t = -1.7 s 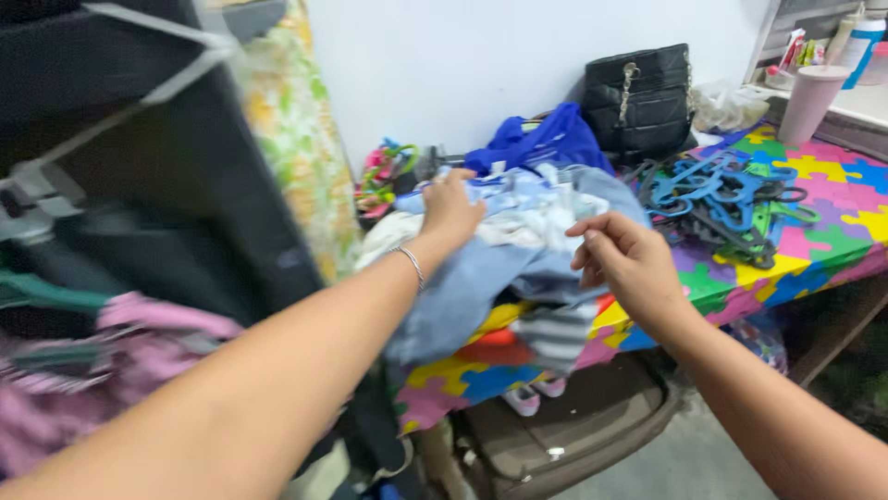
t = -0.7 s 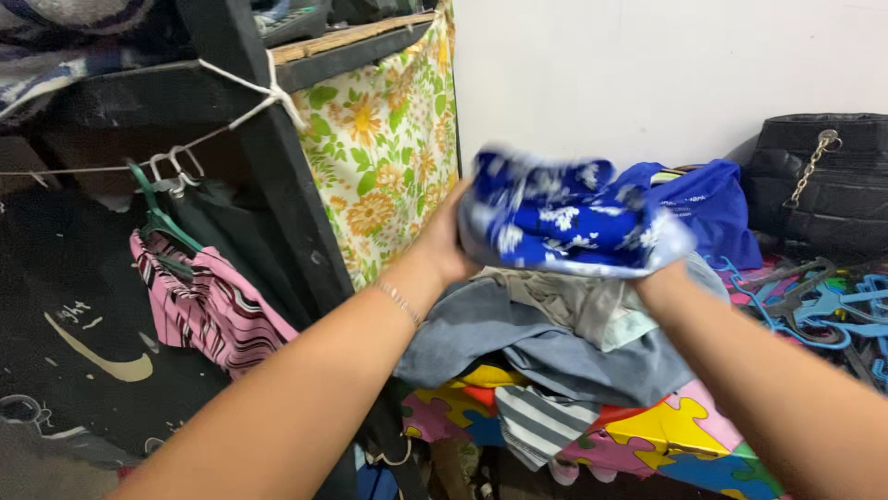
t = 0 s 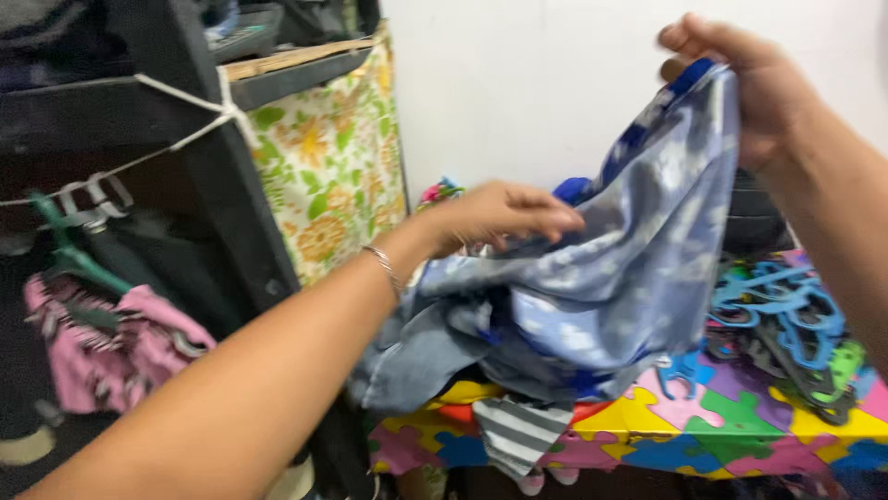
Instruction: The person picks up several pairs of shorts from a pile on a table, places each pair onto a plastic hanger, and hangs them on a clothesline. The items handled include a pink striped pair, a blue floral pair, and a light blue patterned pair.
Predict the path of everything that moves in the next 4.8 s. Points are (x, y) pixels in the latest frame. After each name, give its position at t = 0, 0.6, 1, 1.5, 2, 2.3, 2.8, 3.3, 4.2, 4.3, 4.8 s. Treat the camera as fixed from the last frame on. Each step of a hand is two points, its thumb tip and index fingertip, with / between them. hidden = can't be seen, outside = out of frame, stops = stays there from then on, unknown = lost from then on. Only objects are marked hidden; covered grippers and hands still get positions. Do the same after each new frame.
blue floral shorts: (617, 264) (745, 281) (784, 344) (778, 388) (790, 365) (748, 307) (777, 260) (660, 339) (782, 283) (815, 283) (818, 342)
left hand: (568, 224)/(576, 196) (670, 209)/(684, 201) (775, 256)/(781, 255) (627, 277)/(704, 293) (748, 308)/(856, 328) (627, 233)/(701, 224) (639, 231)/(634, 231) (635, 250)/(613, 269) (667, 161)/(647, 147) (684, 201)/(661, 174) (660, 244)/(609, 245)
right hand: (686, 27)/(679, 55) (770, 306)/(795, 267) (803, 395)/(834, 399) outside outside outside/(871, 411) outside (785, 378)/(815, 388) outside outside outside

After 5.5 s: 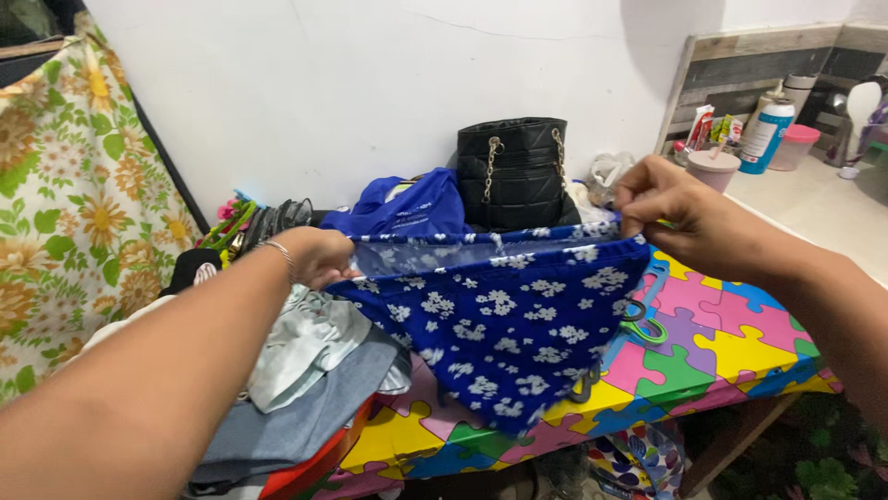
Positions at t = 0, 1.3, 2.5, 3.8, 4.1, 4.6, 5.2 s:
blue floral shorts: (506, 317) (499, 319) (504, 314) (436, 288) (473, 355) (446, 369) (436, 358)
blue plastic hanger: (417, 376) (417, 376) (417, 376) (417, 376) (417, 376) (450, 301) (477, 210)
left hand: (349, 258)/(353, 276) (361, 226)/(375, 232) (335, 232)/(355, 233) (289, 163)/(292, 149) (418, 272)/(417, 279) (370, 273)/(353, 278) (435, 223)/(435, 232)
right hand: (633, 233)/(628, 240) (592, 229)/(610, 229) (634, 214)/(643, 203) (594, 299)/(585, 284) (565, 311)/(551, 311) (480, 323)/(481, 302) (515, 205)/(511, 198)

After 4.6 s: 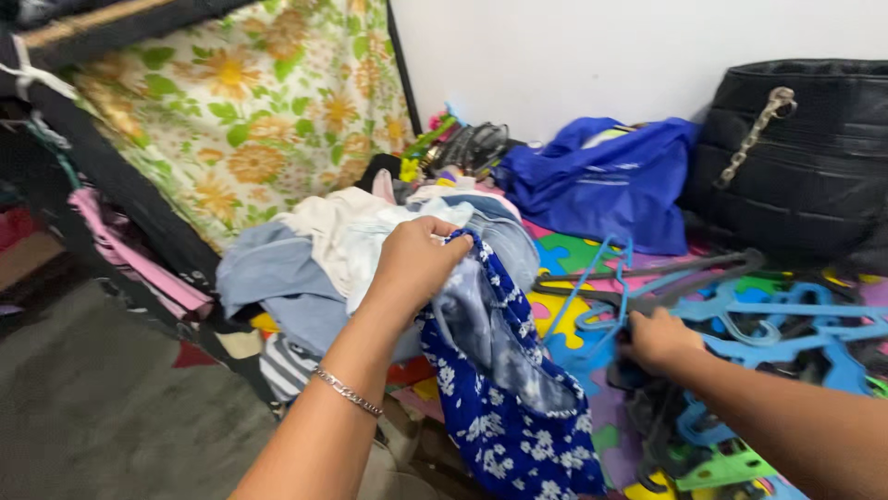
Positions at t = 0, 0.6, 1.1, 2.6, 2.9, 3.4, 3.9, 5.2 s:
blue floral shorts: (499, 382) (499, 363) (610, 358) (554, 289) (561, 276) (596, 275) (626, 311) (661, 337)
blue plastic hanger: (599, 299) (654, 215) (779, 151) (812, 122) (633, 111) (573, 126) (628, 147) (733, 118)
left hand: (466, 243)/(454, 239) (572, 212)/(575, 222) (712, 128)/(708, 161) (659, 73)/(652, 85) (518, 95)/(522, 107) (476, 148)/(484, 151) (534, 160)/(540, 159) (497, 129)/(499, 107)
right hand: (621, 343)/(639, 320) (721, 229)/(725, 213) (816, 198)/(770, 207) (631, 335)/(609, 351) (731, 304)/(719, 296) outside outside/(827, 111) (853, 164)/(813, 143)

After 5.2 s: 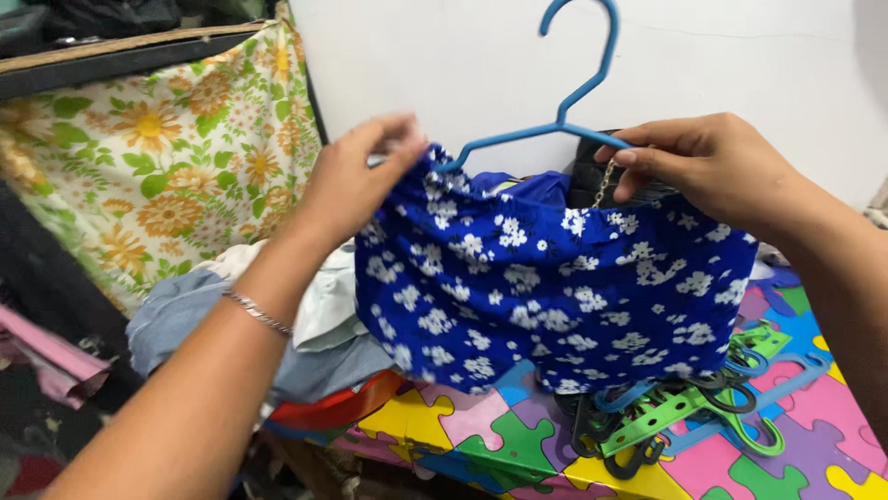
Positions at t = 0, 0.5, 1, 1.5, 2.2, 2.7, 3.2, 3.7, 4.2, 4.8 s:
blue floral shorts: (548, 285) (525, 310) (252, 403) outside outside outside outside outside outside outside
blue plastic hanger: (562, 135) (469, 175) (132, 262) outside outside outside outside outside outside outside
left hand: (419, 145)/(417, 134) (395, 225)/(387, 210) (70, 329)/(95, 324) outside outside outside outside outside outside outside
right hand: (624, 157)/(607, 151) (533, 174)/(518, 169) (379, 212)/(377, 220) outside outside outside outside outside outside outside

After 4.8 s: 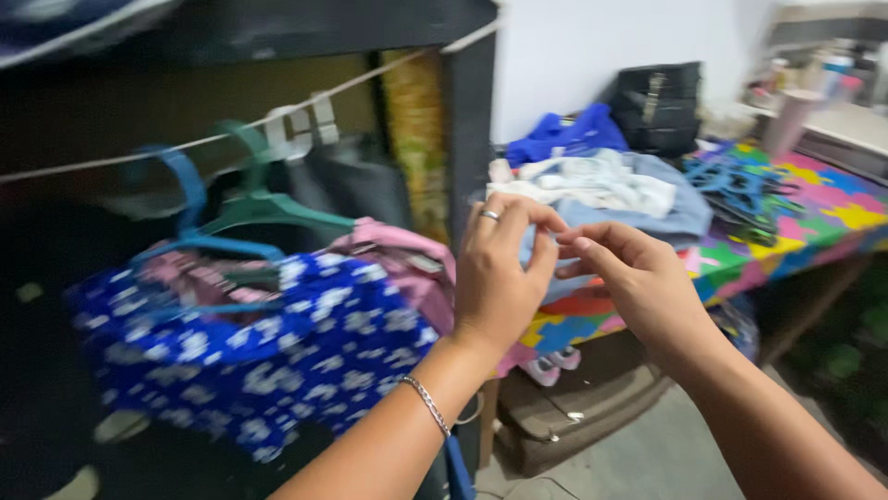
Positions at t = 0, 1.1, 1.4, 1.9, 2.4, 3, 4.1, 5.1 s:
light blue striped patterned shorts: (597, 183) (597, 212) (579, 219) (621, 87) (724, 97) (696, 152) (697, 149) (696, 120)
left hand: (545, 232)/(549, 226) (601, 184)/(555, 144) (583, 191)/(546, 170) outside (716, 73)/(709, 72) (686, 109)/(674, 92) (674, 115)/(688, 104) (624, 127)/(625, 118)
right hand: (579, 241)/(562, 242) (796, 185)/(772, 192) (745, 156)/(727, 166) (703, 109)/(671, 119) (738, 83)/(716, 84) (715, 115)/(688, 119) (711, 144)/(695, 141) (765, 92)/(730, 101)

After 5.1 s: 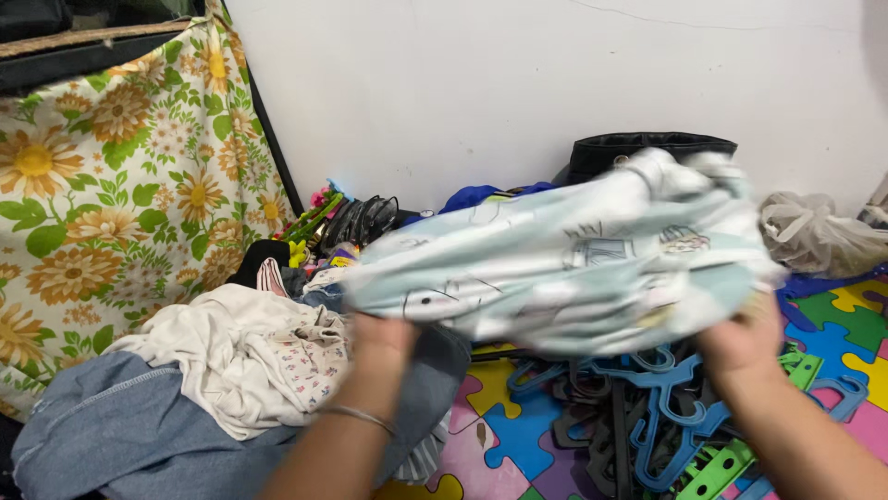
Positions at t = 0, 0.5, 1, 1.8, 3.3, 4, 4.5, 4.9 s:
light blue striped patterned shorts: (569, 264) (530, 274) (520, 313) (435, 293) (541, 214) (526, 228) (556, 260) (535, 324)
left hand: (385, 259)/(420, 236) (357, 238)/(387, 238) (490, 229)/(504, 223) (432, 193)/(441, 187) (417, 130)/(402, 121) (349, 106)/(339, 114) (414, 190)/(455, 169) (428, 264)/(448, 229)
right hand: (729, 245)/(658, 240) (711, 249)/(645, 267) (629, 286)/(584, 288) (564, 451)/(536, 446) (691, 116)/(686, 117) (704, 152)/(702, 146) (684, 212)/(689, 194) (631, 357)/(629, 351)

